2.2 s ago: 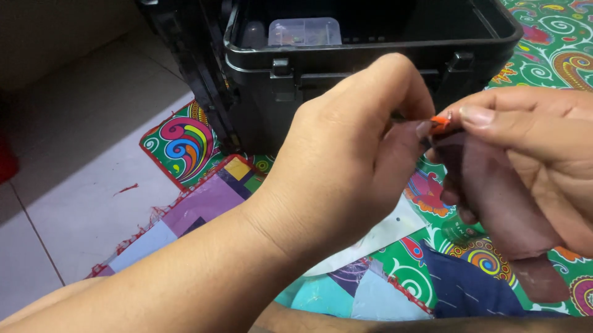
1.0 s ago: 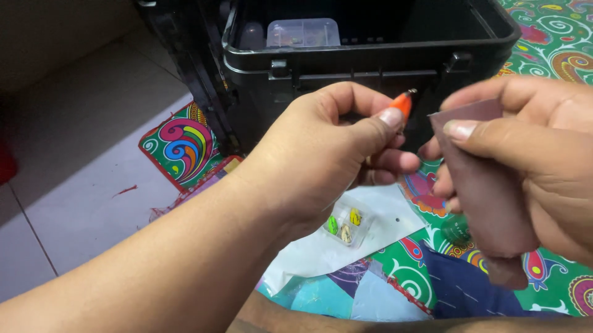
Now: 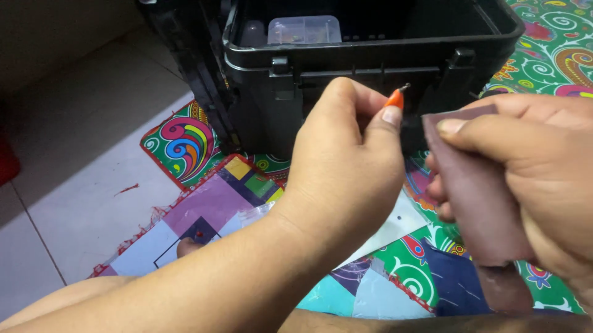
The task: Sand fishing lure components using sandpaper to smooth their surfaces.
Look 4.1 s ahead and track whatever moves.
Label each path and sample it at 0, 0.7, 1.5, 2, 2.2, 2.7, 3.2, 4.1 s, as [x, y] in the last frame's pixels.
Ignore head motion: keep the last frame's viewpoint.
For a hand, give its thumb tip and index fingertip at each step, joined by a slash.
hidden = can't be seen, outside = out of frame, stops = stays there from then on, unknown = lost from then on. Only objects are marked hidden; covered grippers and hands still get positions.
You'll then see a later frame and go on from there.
small orange fishing lure: [395, 101] [425, 130] [401, 117] [385, 102] [395, 106] [425, 139] [389, 103] [401, 100]
folded maroon sandpaper: [480, 203] [460, 189] [451, 201] [464, 206] [451, 208] [461, 181] [458, 210] [463, 173]
left hand: [387, 116]/[386, 118] [421, 147]/[411, 151] [400, 134]/[397, 144] [382, 117]/[380, 125] [394, 122]/[389, 131] [420, 154]/[414, 163] [386, 118]/[383, 127] [396, 118]/[394, 122]
right hand: [457, 128]/[442, 133] [455, 117]/[444, 124] [440, 121]/[417, 129] [451, 124]/[426, 128] [439, 125]/[414, 138] [460, 105]/[438, 120] [447, 125]/[421, 129] [469, 101]/[453, 100]

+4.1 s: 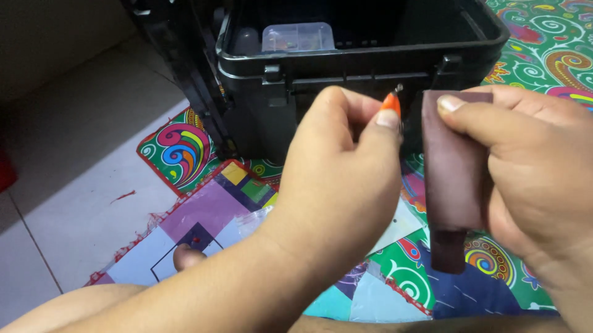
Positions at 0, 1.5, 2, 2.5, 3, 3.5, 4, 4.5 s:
small orange fishing lure: [391, 105] [381, 93] [387, 93] [391, 98] [403, 106] [419, 156] [392, 98] [413, 138]
folded maroon sandpaper: [454, 176] [434, 161] [441, 160] [443, 156] [439, 171] [469, 121] [427, 171] [451, 153]
left hand: [386, 123]/[385, 126] [376, 109]/[379, 123] [382, 109]/[386, 122] [385, 113]/[388, 126] [399, 121]/[399, 136] [406, 172]/[404, 186] [385, 114]/[392, 126] [406, 153]/[400, 167]
right hand: [458, 105]/[444, 104] [448, 112]/[441, 105] [461, 101]/[455, 98] [464, 97]/[457, 88] [446, 113]/[434, 108] [511, 72]/[516, 47] [433, 120]/[426, 113] [474, 108]/[472, 94]

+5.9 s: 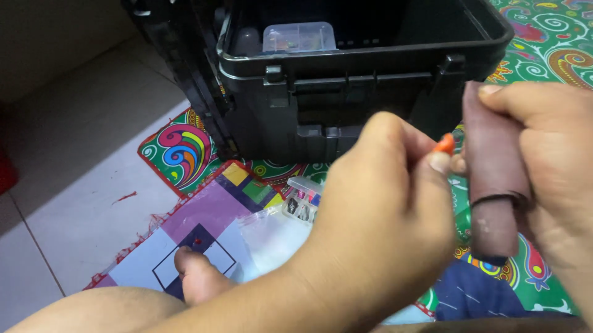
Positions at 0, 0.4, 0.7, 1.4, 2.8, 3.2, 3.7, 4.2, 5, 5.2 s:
small orange fishing lure: [445, 145] [387, 104] [402, 119] [374, 103] [370, 115] [375, 114] [376, 115] [375, 112] [366, 108] [370, 104]
folded maroon sandpaper: [494, 168] [453, 213] [448, 209] [420, 174] [449, 156] [412, 179] [410, 176] [428, 165] [458, 168] [453, 192]
left hand: [434, 166]/[425, 166] [383, 122]/[380, 129] [399, 137]/[394, 147] [367, 116]/[382, 125] [367, 127]/[380, 137] [370, 129]/[386, 140] [374, 129]/[393, 149] [368, 126]/[388, 136] [360, 115]/[377, 128] [364, 112]/[380, 121]
right hand: [496, 89]/[479, 105] [443, 128]/[423, 136] [442, 128]/[423, 133] [432, 123]/[419, 119] [459, 111]/[465, 86] [404, 141]/[401, 127] [408, 136]/[407, 120] [435, 124]/[435, 104] [471, 98]/[470, 80] [457, 105]/[441, 107]

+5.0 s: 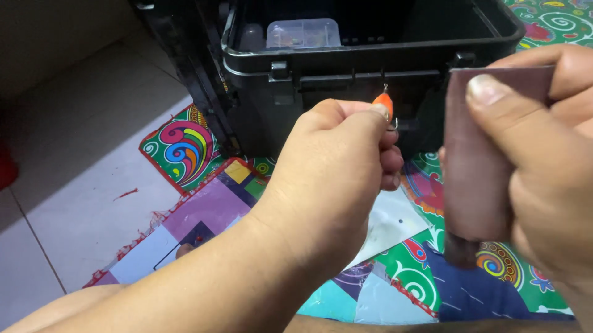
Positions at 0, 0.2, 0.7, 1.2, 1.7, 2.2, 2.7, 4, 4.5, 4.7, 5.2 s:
small orange fishing lure: [384, 104] [387, 99] [413, 105] [420, 115] [432, 130] [431, 124] [429, 105] [404, 75] [426, 88] [432, 96] [438, 107]
folded maroon sandpaper: [477, 166] [471, 191] [478, 213] [502, 207] [494, 214] [497, 216] [497, 219] [509, 174] [486, 198] [484, 205] [493, 206]
left hand: [377, 110]/[393, 125] [382, 108]/[397, 117] [412, 122]/[420, 124] [421, 128]/[421, 132] [430, 141]/[430, 147] [426, 139]/[426, 147] [426, 126]/[430, 127] [399, 95]/[401, 95] [409, 112]/[408, 101] [413, 120]/[412, 110] [410, 128]/[421, 120]
right hand: [494, 93]/[492, 75] [478, 101]/[459, 103] [464, 116]/[427, 136] [458, 111]/[430, 130] [462, 118]/[429, 134] [456, 116]/[410, 130] [463, 112]/[420, 125] [531, 74]/[483, 90] [466, 119]/[454, 127] [465, 123]/[446, 133] [461, 121]/[446, 134]

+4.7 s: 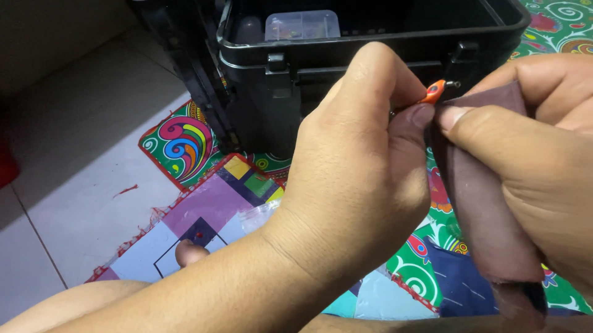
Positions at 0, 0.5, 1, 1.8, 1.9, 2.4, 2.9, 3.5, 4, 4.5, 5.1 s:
small orange fishing lure: [433, 93] [439, 103] [415, 106] [407, 111] [407, 112] [410, 118] [405, 127] [420, 116] [420, 119] [432, 131] [369, 80]
folded maroon sandpaper: [486, 203] [496, 205] [524, 187] [462, 192] [462, 192] [467, 203] [488, 196] [469, 175] [467, 181] [477, 188] [453, 176]
left hand: [413, 118]/[411, 107] [410, 125]/[420, 117] [389, 132]/[394, 116] [383, 125]/[391, 128] [387, 123]/[392, 128] [388, 136]/[392, 137] [387, 139]/[390, 138] [408, 129]/[416, 125] [409, 137]/[423, 134] [418, 146]/[423, 142] [361, 91]/[370, 87]
right hand: [467, 120]/[448, 130] [463, 118]/[448, 131] [515, 105]/[528, 100] [451, 126]/[427, 127] [451, 125]/[425, 127] [447, 135]/[423, 138] [485, 107]/[461, 121] [462, 102]/[455, 93] [458, 116]/[455, 102] [472, 121]/[465, 111] [440, 198]/[402, 63]

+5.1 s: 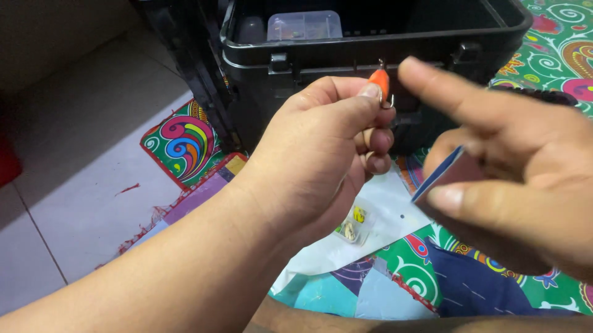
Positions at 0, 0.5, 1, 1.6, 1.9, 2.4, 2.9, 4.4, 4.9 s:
small orange fishing lure: [379, 84] [378, 84] [375, 84] [372, 82] [375, 82] [407, 110] [419, 112] [423, 115] [434, 120]
folded maroon sandpaper: [463, 180] [451, 182] [454, 183] [458, 179] [470, 207] [461, 193] [477, 175] [486, 178] [507, 163]
left hand: [371, 95]/[380, 91] [369, 95]/[379, 91] [369, 91]/[380, 94] [364, 90]/[375, 90] [369, 91]/[379, 91] [405, 122]/[416, 124] [405, 123]/[424, 128] [409, 122]/[427, 133] [418, 140]/[429, 130]
right hand: [450, 202]/[412, 67] [441, 211]/[407, 73] [445, 206]/[396, 86] [448, 202]/[409, 73] [465, 196]/[408, 89] [454, 106]/[442, 110] [492, 88]/[484, 76] [498, 73]/[483, 71] [530, 45]/[523, 49]

